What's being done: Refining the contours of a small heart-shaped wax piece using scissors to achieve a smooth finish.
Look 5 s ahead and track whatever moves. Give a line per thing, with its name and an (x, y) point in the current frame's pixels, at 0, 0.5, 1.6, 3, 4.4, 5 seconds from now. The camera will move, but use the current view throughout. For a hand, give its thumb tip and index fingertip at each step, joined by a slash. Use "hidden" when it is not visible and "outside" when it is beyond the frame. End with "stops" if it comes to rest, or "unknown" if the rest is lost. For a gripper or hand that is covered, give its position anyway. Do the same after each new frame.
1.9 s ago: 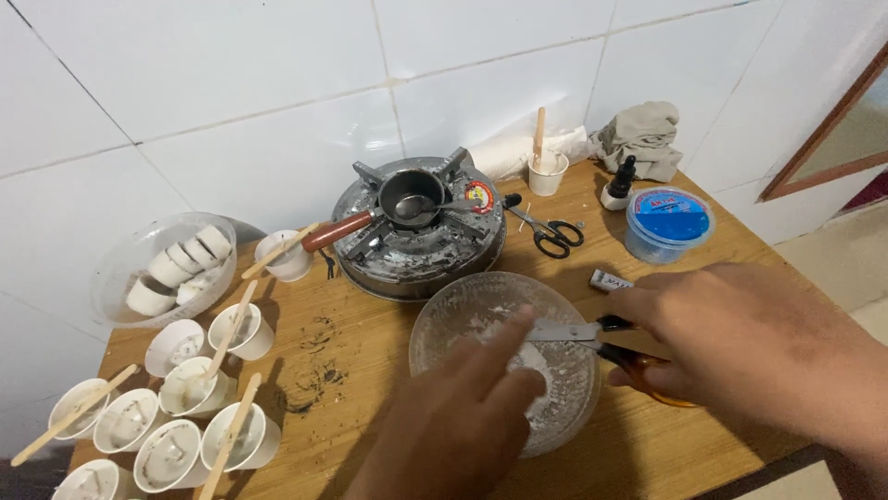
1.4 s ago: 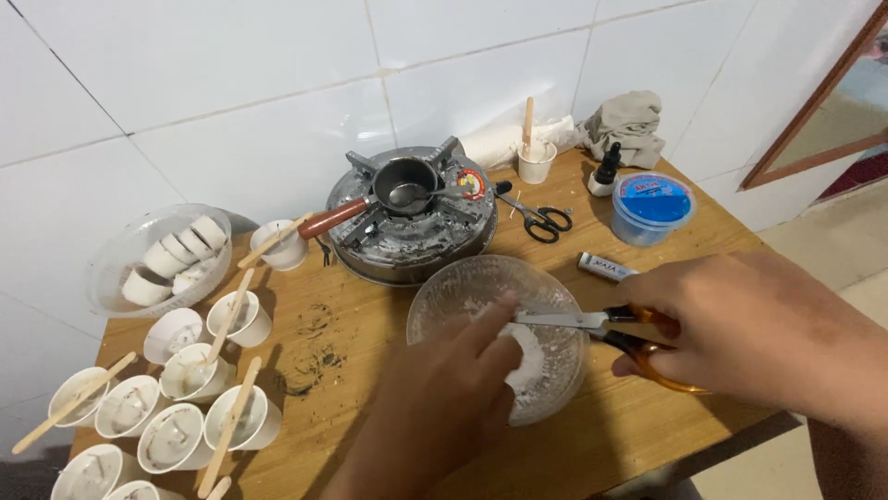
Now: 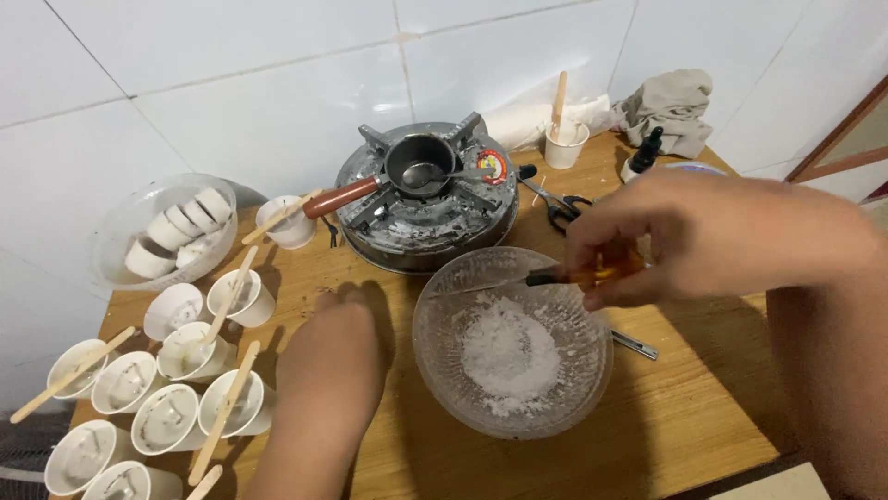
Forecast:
orange-handled scissors: (558, 275) (539, 282) (531, 296) (554, 314) (550, 313) (546, 309)
clear plastic bowl of wax shavings: (512, 343) (512, 343) (535, 370) (519, 372) (515, 380) (515, 382)
left hand: (352, 335)/(363, 318) (396, 280)/(407, 289) (443, 327)/(467, 291) (451, 310)/(458, 285) stops
right hand: (584, 303)/(590, 297) (528, 249)/(535, 255) (557, 266)/(537, 276) (578, 316)/(551, 319) (574, 314)/(522, 273) (555, 297)/(540, 298)

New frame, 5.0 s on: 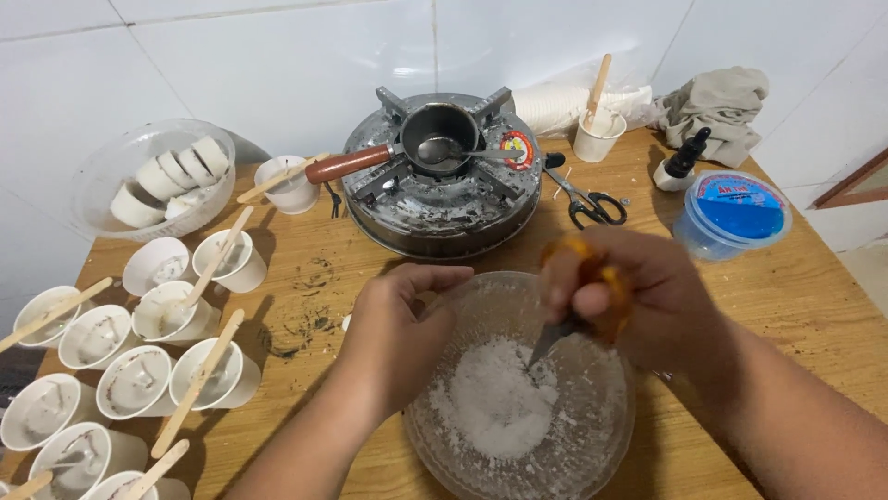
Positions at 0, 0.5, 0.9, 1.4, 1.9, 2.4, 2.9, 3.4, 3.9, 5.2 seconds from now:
orange-handled scissors: (572, 317) (583, 315) (587, 318) (585, 317) (570, 317) (556, 326) (566, 326) (582, 332) (574, 349) (567, 369)
clear plastic bowl of wax shavings: (519, 387) (518, 385) (518, 386) (520, 383) (526, 396) (529, 396) (530, 396) (526, 410) (535, 423) (514, 397)
left hand: (451, 304)/(472, 274) (446, 306)/(471, 271) (447, 305)/(473, 271) (443, 309)/(474, 273) (471, 307)/(485, 282) (459, 314)/(485, 281) (464, 311)/(486, 280) (477, 313)/(492, 291) (455, 331)/(484, 286) (447, 309)/(473, 278)
right hand: (587, 305)/(563, 302) (607, 308)/(564, 282) (615, 317)/(559, 285) (600, 312)/(574, 310) (608, 320)/(564, 286) (567, 320)/(551, 312) (608, 317)/(559, 296) (618, 326)/(588, 331) (602, 361)/(570, 347) (607, 376)/(574, 367)

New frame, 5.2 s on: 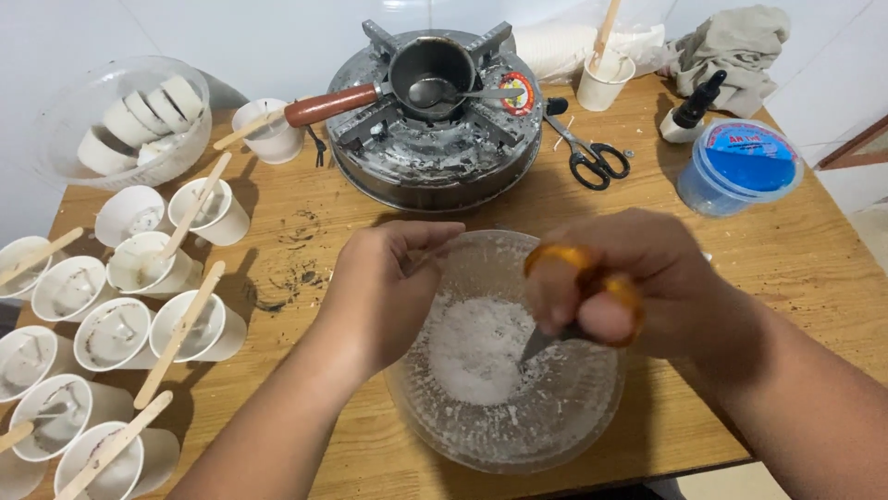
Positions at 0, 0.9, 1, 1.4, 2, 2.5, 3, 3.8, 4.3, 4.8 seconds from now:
orange-handled scissors: (562, 317) (552, 319) (575, 304) (558, 284) (573, 296) (562, 285) (564, 282) (555, 277) (559, 278) (558, 312)
clear plastic bowl of wax shavings: (505, 351) (501, 345) (503, 345) (504, 340) (502, 336) (503, 336) (506, 340) (508, 341) (505, 349) (511, 387)
left hand: (438, 262)/(466, 230) (434, 266)/(463, 228) (434, 265)/(463, 226) (424, 266)/(455, 224) (421, 267)/(453, 222) (413, 269)/(450, 219) (419, 269)/(452, 220) (420, 268)/(455, 221) (441, 262)/(464, 226) (480, 291)/(510, 271)
right hand: (606, 322)/(569, 317) (583, 317)/(568, 310) (620, 297)/(574, 269) (576, 273)/(556, 253) (622, 272)/(578, 271) (576, 259)/(560, 264) (585, 278)/(554, 260) (594, 275)/(546, 239) (580, 273)/(560, 267) (576, 330)/(558, 325)

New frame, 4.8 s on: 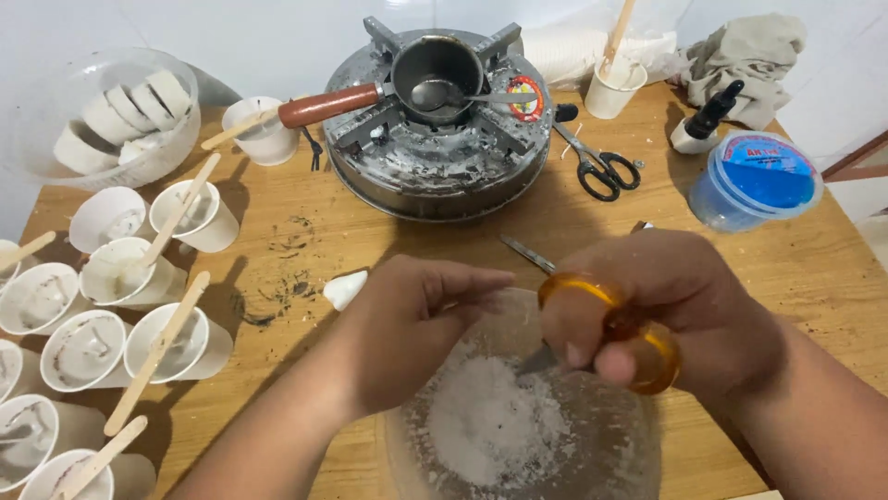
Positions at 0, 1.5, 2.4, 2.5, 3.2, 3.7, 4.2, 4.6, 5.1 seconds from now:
orange-handled scissors: (583, 344) (578, 331) (574, 295) (597, 289) (615, 273) (573, 297) (591, 324) (603, 316) (592, 311)
clear plastic bowl of wax shavings: (519, 414) (510, 352) (511, 352) (511, 353) (511, 352) (518, 365) (525, 406) (523, 399) (519, 370)
left hand: (486, 308)/(518, 287) (424, 273)/(455, 226) (424, 272)/(453, 223) (426, 271)/(452, 224) (421, 272)/(452, 225) (434, 275)/(467, 230) (488, 302)/(516, 276) (478, 293)/(509, 265) (441, 285)/(478, 244)
right hand: (610, 371)/(579, 356) (627, 335)/(576, 306) (588, 294)/(570, 282) (602, 273)/(585, 276) (655, 254)/(612, 254) (624, 319)/(560, 252) (632, 322)/(585, 324) (661, 313)/(603, 314) (625, 316)/(592, 312)

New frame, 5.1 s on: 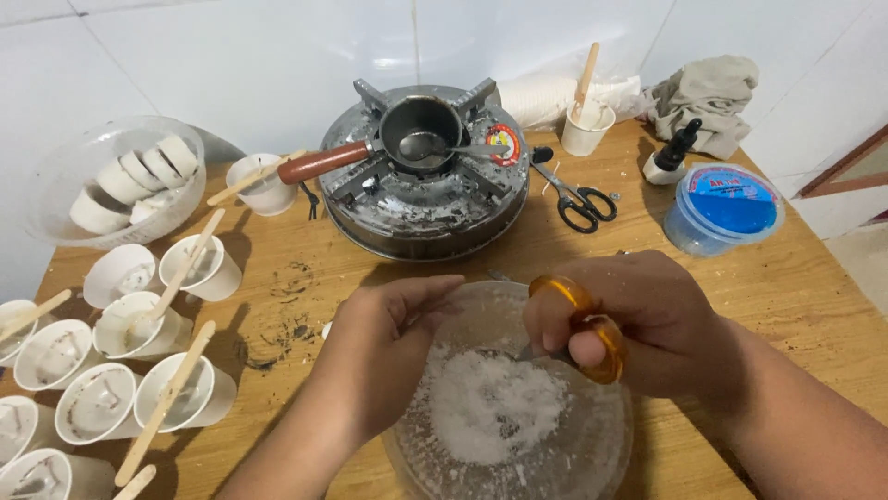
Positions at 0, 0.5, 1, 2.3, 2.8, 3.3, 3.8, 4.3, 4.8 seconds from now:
orange-handled scissors: (558, 344) (572, 321) (569, 313) (594, 299) (571, 310) (550, 331) (572, 319) (525, 341) (569, 328)
clear plastic bowl of wax shavings: (508, 400) (497, 373) (498, 377) (500, 378) (500, 379) (514, 403) stops
left hand: (431, 322)/(464, 281) (409, 303)/(432, 259) (407, 312)/(436, 260) (411, 309)/(438, 260) (412, 309)/(438, 260) (444, 313)/(468, 276) (444, 315)/(468, 274) (437, 315)/(464, 276) (432, 317)/(461, 272)
right hand: (581, 349)/(561, 345) (622, 318)/(564, 288) (596, 327)/(547, 283) (635, 287)/(582, 269) (633, 319)/(562, 265) (592, 334)/(548, 298) (604, 305)/(568, 294) (562, 337)/(538, 311) (603, 326)/(568, 302)

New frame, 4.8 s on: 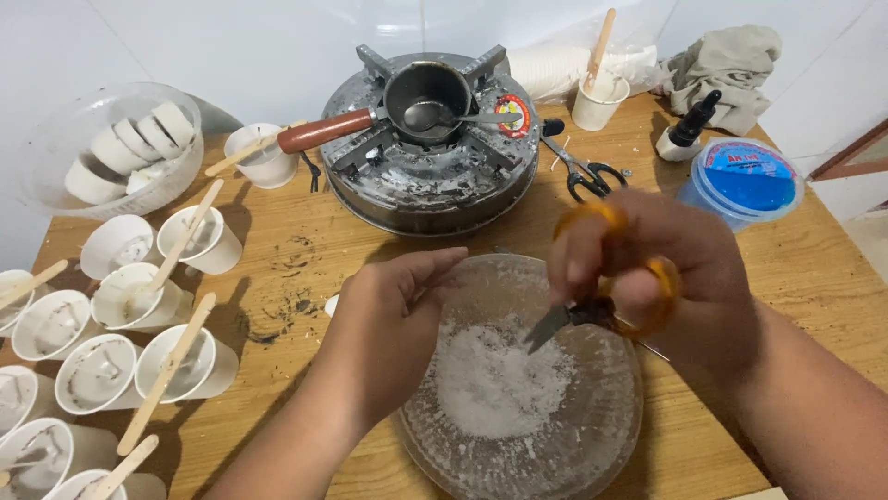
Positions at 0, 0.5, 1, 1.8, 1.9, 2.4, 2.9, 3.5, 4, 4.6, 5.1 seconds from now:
orange-handled scissors: (583, 303) (591, 308) (589, 311) (570, 320) (568, 323) (594, 292) (593, 297) (535, 306) (535, 294) (518, 317) (521, 281)
clear plastic bowl of wax shavings: (518, 381) (516, 383) (513, 381) (506, 348) (505, 348) (506, 347) (505, 349) (515, 363) (514, 358) (517, 370) (519, 351)
left hand: (436, 294)/(466, 249) (433, 294)/(466, 251) (436, 291)/(462, 249) (398, 294)/(433, 229) (398, 294)/(432, 229) (398, 296)/(433, 232) (398, 296)/(436, 233) (425, 282)/(455, 244) (420, 283)/(455, 241) (424, 282)/(465, 250) (426, 276)/(449, 235)
right hand: (623, 299)/(581, 277) (630, 314)/(571, 273) (599, 300)/(580, 299) (590, 311)/(551, 290) (575, 309)/(554, 308) (638, 283)/(581, 252) (637, 281)/(596, 270) (569, 293)/(545, 284) (573, 290)/(549, 286) (557, 301)/(534, 298) (555, 269)/(541, 258)

